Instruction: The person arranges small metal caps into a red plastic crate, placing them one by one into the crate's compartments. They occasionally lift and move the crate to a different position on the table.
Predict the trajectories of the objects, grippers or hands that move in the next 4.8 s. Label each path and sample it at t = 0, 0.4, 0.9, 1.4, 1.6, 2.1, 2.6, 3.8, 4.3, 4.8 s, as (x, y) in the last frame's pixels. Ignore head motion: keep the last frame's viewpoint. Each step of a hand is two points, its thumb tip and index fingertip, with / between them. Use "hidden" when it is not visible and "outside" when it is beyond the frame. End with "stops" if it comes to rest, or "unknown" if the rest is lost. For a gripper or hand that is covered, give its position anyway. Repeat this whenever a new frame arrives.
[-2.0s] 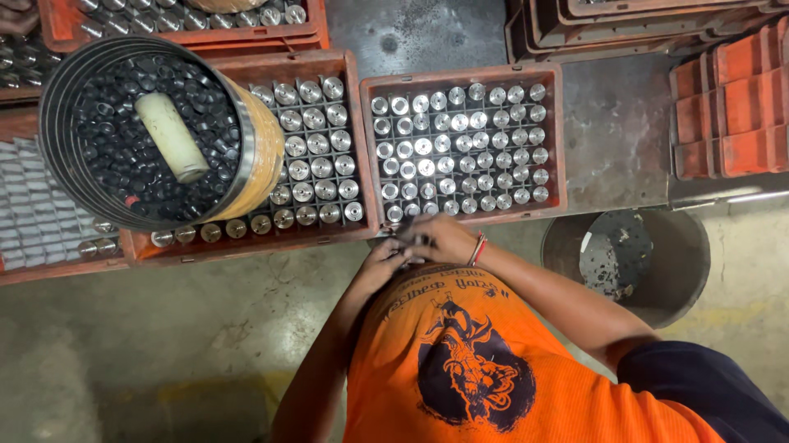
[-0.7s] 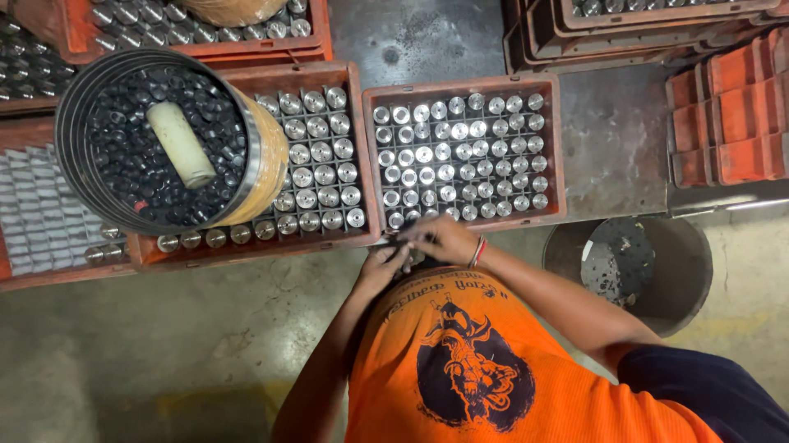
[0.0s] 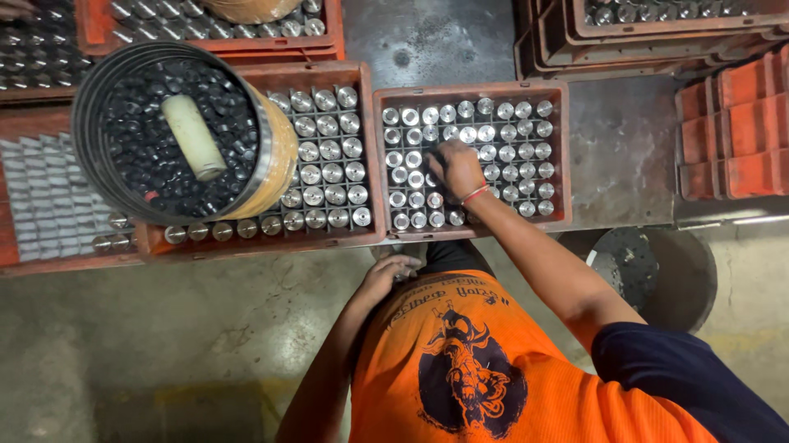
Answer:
handful of small dark caps: (404, 271) (407, 257) (411, 241) hidden hidden hidden hidden hidden hidden hidden
left hand: (402, 262)/(416, 260) (410, 265)/(416, 265) (420, 244)/(420, 230) (422, 240)/(431, 237) (411, 244)/(419, 238) (412, 223)/(411, 216) (417, 232)/(426, 217) (417, 239)/(423, 231) (410, 228)/(408, 217) (413, 234)/(415, 222)
right hand: (423, 158)/(432, 155) (439, 173)/(432, 156) (428, 252)/(416, 240) (427, 143)/(429, 138) (415, 135)/(424, 133) (425, 204)/(413, 183) (429, 237)/(408, 220) (416, 116)/(418, 112) (422, 190)/(409, 170) (430, 213)/(422, 207)

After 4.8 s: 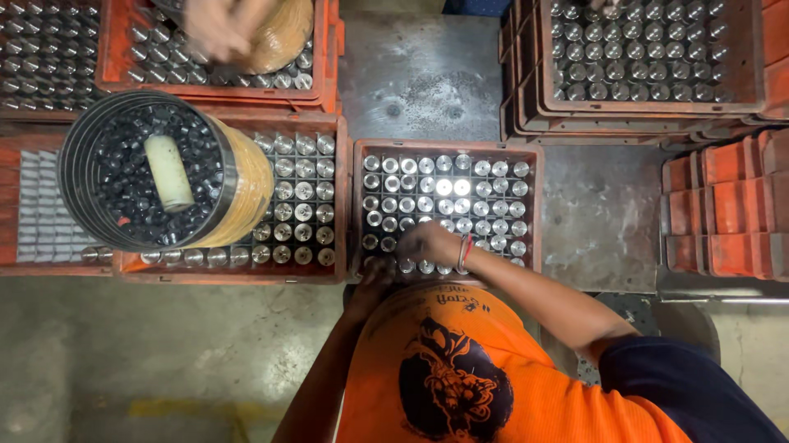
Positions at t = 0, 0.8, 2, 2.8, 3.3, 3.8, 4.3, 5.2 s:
handful of small dark caps: hidden hidden hidden hidden (403, 287) (401, 275) (404, 284) (406, 267)
left hand: (392, 277)/(396, 265) (391, 272)/(391, 257) (394, 272)/(398, 273) (420, 271)/(421, 276) (407, 277)/(414, 279) (400, 253)/(414, 268) (409, 283)/(416, 282) (420, 263)/(415, 256)
right hand: (407, 259)/(400, 252) (439, 177)/(432, 166) (436, 202)/(430, 183) (437, 216)/(439, 214) (437, 224)/(433, 209) (403, 272)/(399, 259) (438, 226)/(446, 228) (418, 262)/(417, 268)

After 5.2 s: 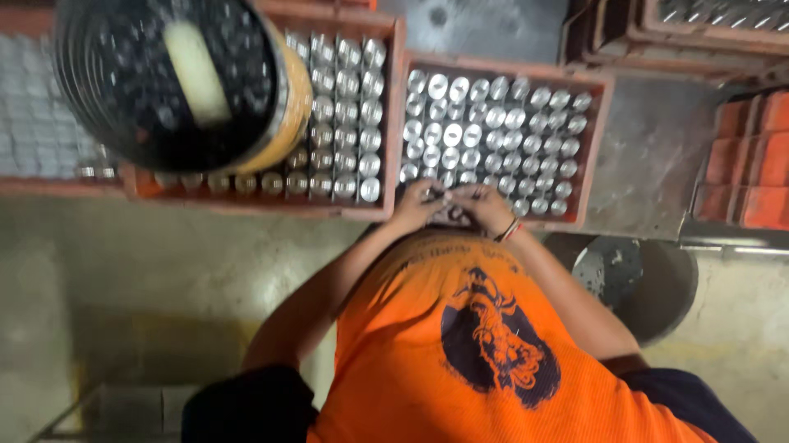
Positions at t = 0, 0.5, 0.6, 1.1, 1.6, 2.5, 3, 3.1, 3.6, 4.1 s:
handful of small dark caps: (436, 201) (435, 217) (434, 220) (433, 234) (431, 266) hidden hidden hidden hidden hidden
left hand: (452, 198)/(447, 190) (440, 225)/(446, 224) (438, 230)/(444, 228) (440, 232)/(444, 216) (435, 264)/(437, 240) (431, 239)/(438, 241) (434, 226)/(438, 225) (433, 224)/(437, 225) (440, 225)/(441, 222) (453, 235)/(451, 227)
right hand: (450, 197)/(447, 202) (470, 184)/(470, 174) (469, 194)/(467, 177) (447, 239)/(437, 225) (445, 276)/(439, 265) (465, 198)/(464, 200) (475, 206)/(473, 196) (472, 208)/(471, 201) (459, 195)/(466, 189) (488, 207)/(494, 210)

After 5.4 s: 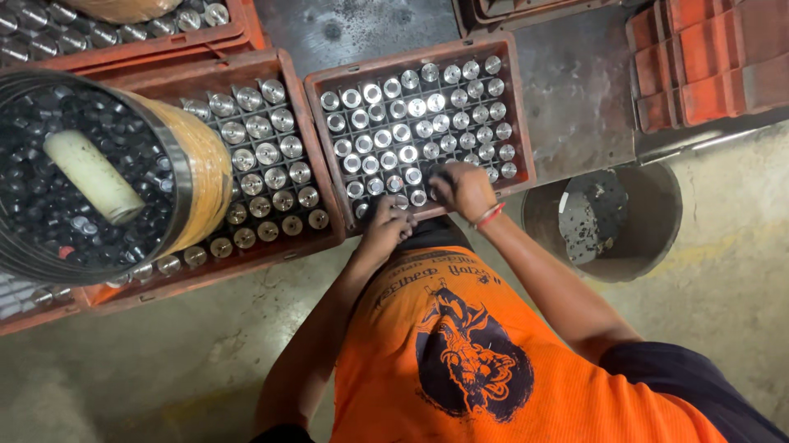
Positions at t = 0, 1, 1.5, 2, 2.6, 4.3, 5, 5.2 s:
left hand: (407, 221)/(407, 202) (404, 202)/(396, 169) (358, 156)/(343, 118) unknown
right hand: (432, 185)/(437, 180) (408, 213)/(408, 198) (430, 158)/(429, 149) (447, 165)/(451, 142) (481, 190)/(492, 169) (539, 126)/(548, 104) (431, 163)/(426, 152) (429, 135)/(429, 129)

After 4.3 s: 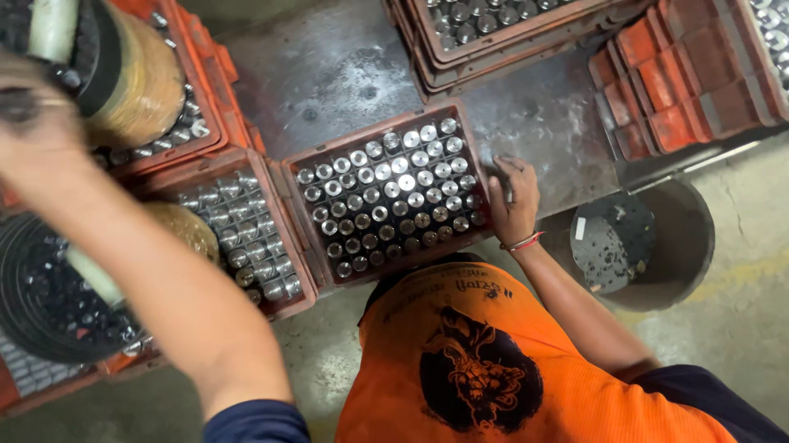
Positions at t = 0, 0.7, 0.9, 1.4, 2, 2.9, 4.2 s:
handful of small dark caps: hidden (387, 239) (381, 238) (381, 248) (373, 223) (365, 212) (334, 232)
right hand: (493, 179)/(496, 159) (398, 222)/(392, 213) (399, 195)/(399, 189) (405, 193)/(405, 186) (395, 204)/(391, 195) (374, 190)/(376, 185) (396, 206)/(392, 196)

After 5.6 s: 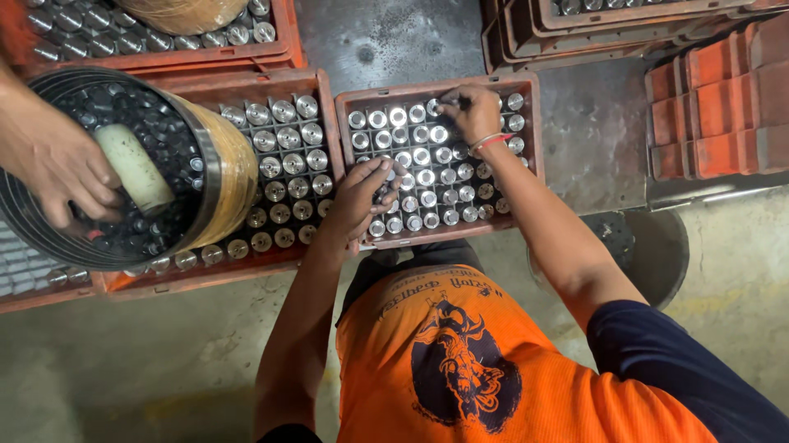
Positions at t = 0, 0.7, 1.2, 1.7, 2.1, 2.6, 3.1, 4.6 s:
handful of small dark caps: (385, 187) (391, 186) (403, 166) (404, 171) (403, 176) (416, 191) (409, 187) (406, 186)
left hand: (388, 165)/(402, 175) (393, 163)/(407, 169) (410, 152)/(409, 158) (401, 150)/(411, 158) (410, 153)/(414, 161) (428, 193)/(420, 194) (418, 168)/(424, 177) (411, 172)/(417, 177)
right hand: (438, 108)/(444, 99) (440, 133)/(432, 104) (415, 173)/(414, 150) (455, 102)/(459, 93) (457, 114)/(453, 105) (425, 187)/(431, 188) (457, 131)/(463, 126) (462, 155)/(463, 147)

